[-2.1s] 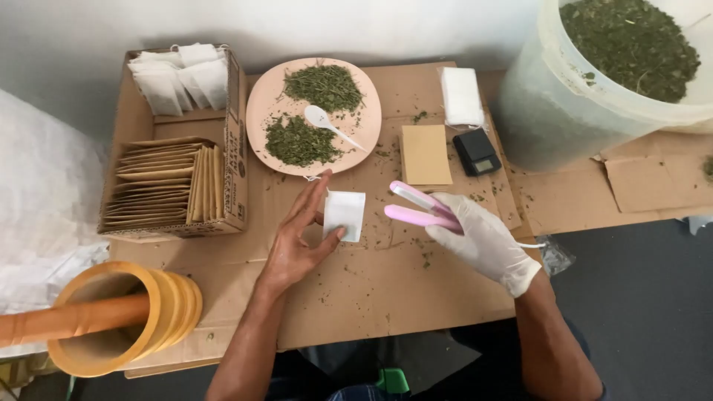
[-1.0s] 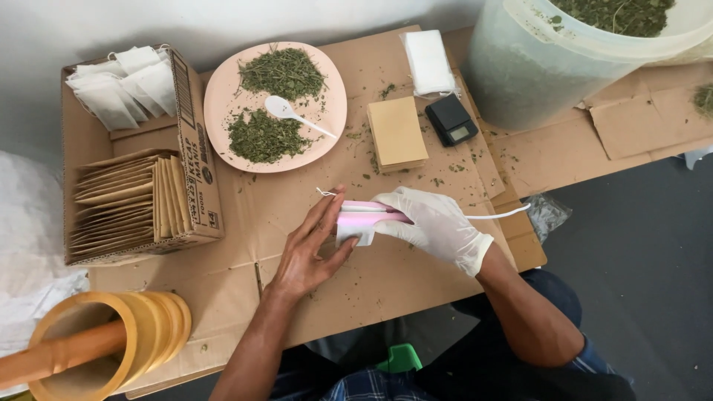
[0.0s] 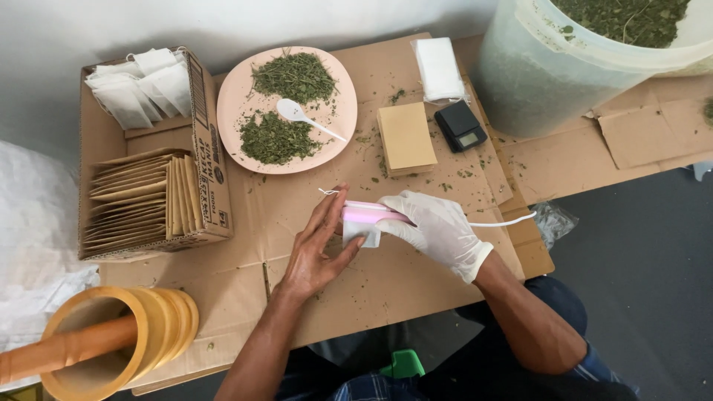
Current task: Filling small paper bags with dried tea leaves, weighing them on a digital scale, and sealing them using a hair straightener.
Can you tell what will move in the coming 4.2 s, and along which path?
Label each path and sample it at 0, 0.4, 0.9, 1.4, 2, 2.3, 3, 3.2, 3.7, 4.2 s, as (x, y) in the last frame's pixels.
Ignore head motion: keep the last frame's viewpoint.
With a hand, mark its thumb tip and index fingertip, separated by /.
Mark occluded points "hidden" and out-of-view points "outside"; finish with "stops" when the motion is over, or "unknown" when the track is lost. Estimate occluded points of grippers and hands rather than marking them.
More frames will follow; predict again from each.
pink hair straightener: (385, 213) (386, 215) (384, 216) (380, 220) (376, 222) stops
right hand: (381, 227)/(385, 205) (385, 228)/(386, 207) (383, 230)/(384, 207) (381, 233)/(383, 211) (374, 234)/(376, 219) stops

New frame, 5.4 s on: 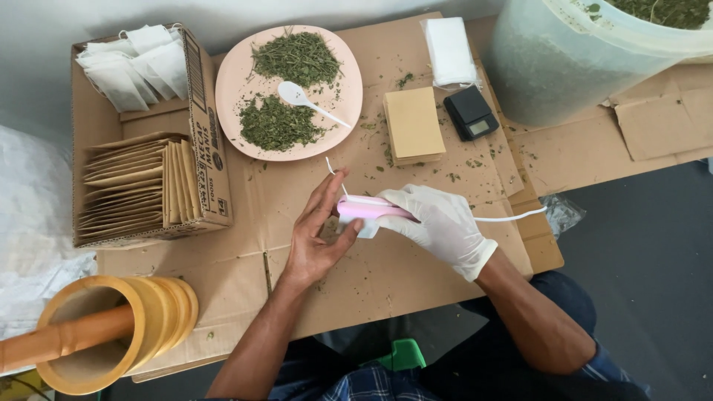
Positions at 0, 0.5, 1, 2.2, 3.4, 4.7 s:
right hand: (383, 225)/(384, 198) (381, 216)/(381, 190) (382, 215)/(380, 191) (380, 214)/(382, 191) (382, 207)/(383, 194) (380, 213)/(384, 193)

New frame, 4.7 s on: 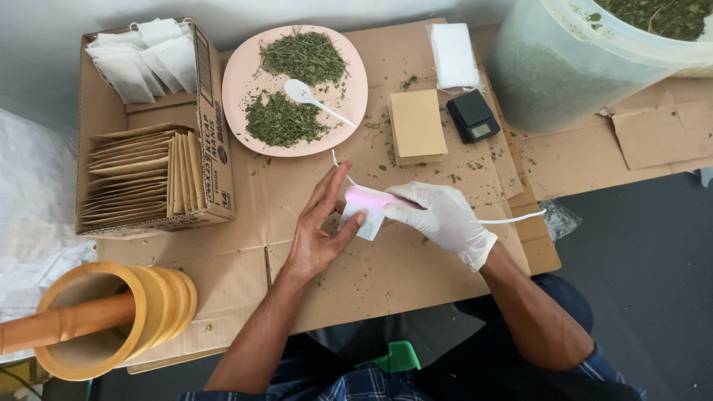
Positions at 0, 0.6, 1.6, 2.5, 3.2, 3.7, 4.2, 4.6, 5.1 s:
pink hair straightener: (388, 200) (385, 200) (417, 174) (403, 198) (408, 201) stops
white tea bag with string: (363, 217) (361, 217) (341, 197) (329, 186) (333, 188) (331, 188) (327, 188) (328, 188) (320, 187)
brown paper pouch: (418, 124) (418, 124) (418, 124) (418, 124) (418, 124) (418, 124) (422, 129) (419, 112) (410, 86)
left hand: (363, 215)/(344, 165) (362, 214)/(340, 164) (336, 201)/(304, 153) (328, 190)/(289, 145) (331, 190)/(298, 146) (330, 190)/(296, 147) (325, 190)/(291, 148) (323, 190)/(289, 148) (316, 191)/(278, 148)
right hand: (384, 210)/(388, 191) (381, 214)/(387, 188) (411, 191)/(420, 159) (392, 217)/(397, 178) (429, 158)/(415, 116) (429, 159)/(426, 142) (426, 156)/(430, 148) (431, 129)/(441, 133) (457, 91)/(452, 94)

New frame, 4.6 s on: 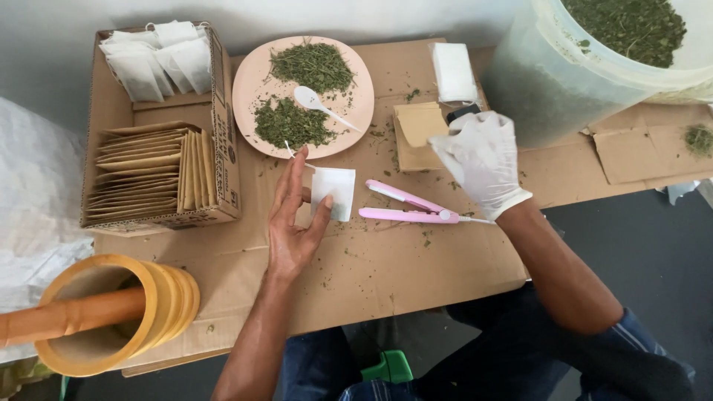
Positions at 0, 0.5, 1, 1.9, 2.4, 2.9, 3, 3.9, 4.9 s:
white tea bag with string: (333, 194) (325, 193) (318, 196) (380, 221) (416, 181) (403, 208) (399, 216) (405, 234) (410, 241)
brown paper pouch: (423, 125) (422, 98) (397, 180) (378, 246) (363, 220) (380, 211) (380, 211) (383, 216) (385, 227)
left hand: (328, 196)/(298, 153) (321, 197)/(287, 153) (311, 200)/(272, 151) (372, 230)/(373, 178) (352, 210)/(321, 148) (360, 194)/(346, 135) (360, 194)/(347, 138) (394, 237)/(402, 193) (394, 245)/(396, 202)
right hand: (431, 143)/(440, 147) (460, 106)/(455, 109) (424, 181)/(416, 175) (392, 219)/(396, 201) (431, 170)/(433, 131) (405, 202)/(391, 193) (405, 205)/(390, 199) (396, 214)/(396, 210) (403, 207)/(403, 222)

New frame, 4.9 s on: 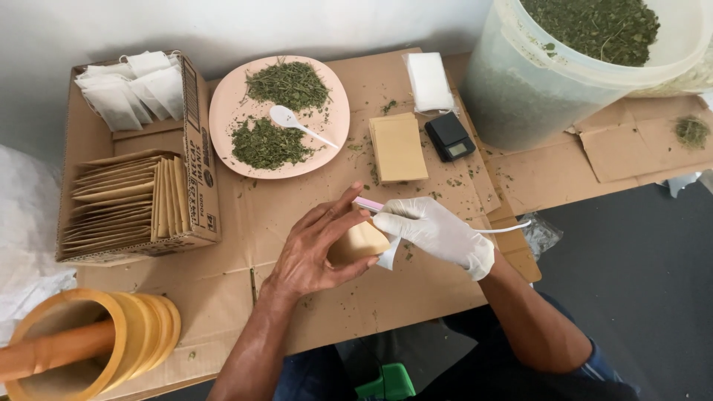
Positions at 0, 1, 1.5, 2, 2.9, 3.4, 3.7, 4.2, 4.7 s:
white tea bag with string: (389, 253) (405, 262) (400, 257) hidden hidden hidden hidden hidden hidden
brown paper pouch: (359, 242) (380, 256) (379, 257) (380, 258) (382, 228) (379, 226) (383, 236) (383, 235) (379, 241)
left hand: (373, 258)/(370, 215) (383, 273)/(398, 228) (387, 279)/(400, 227) (394, 278)/(407, 232) (338, 216)/(357, 216) (328, 215)/(343, 192) (335, 222)/(333, 185) (389, 257)/(395, 210) (391, 264)/(393, 207)
right hand: (379, 220)/(381, 235) (388, 245)/(393, 241) (391, 257)/(396, 247) (391, 256)/(387, 242) (400, 242)/(381, 211) (392, 250)/(376, 217) (393, 248)/(375, 219) (388, 241)/(384, 214) (407, 242)/(378, 212)

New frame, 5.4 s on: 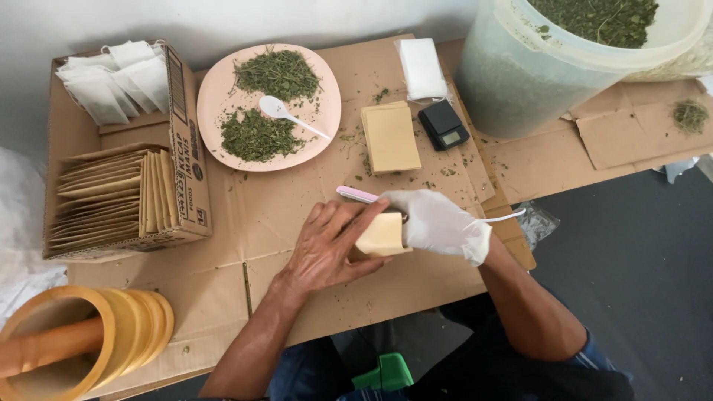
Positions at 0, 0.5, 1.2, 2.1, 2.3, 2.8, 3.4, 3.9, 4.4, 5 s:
white tea bag with string: hidden (410, 195) (394, 184) (389, 181) (392, 188) (391, 190) (388, 195) (384, 199) (376, 213) (389, 191)
brown paper pouch: (373, 235) (357, 220) (361, 218) (351, 210) (354, 212) (352, 213) (351, 211) (347, 212) (342, 217) (340, 199)
left hand: (384, 259)/(383, 203) (372, 246)/(355, 187) (377, 251)/(351, 181) (372, 238)/(336, 173) (376, 238)/(339, 175) (373, 235)/(339, 177) (370, 230)/(341, 174) (366, 228)/(344, 179) (367, 232)/(348, 185) (279, 194)/(303, 227)
right hand: (390, 240)/(375, 210) (420, 194)/(410, 172) (392, 187)/(390, 175) (387, 188)/(420, 125) (389, 189)/(430, 106) (387, 201)/(388, 191) (383, 204)/(387, 191) (384, 208)/(377, 192) (380, 230)/(367, 210) (395, 208)/(373, 197)

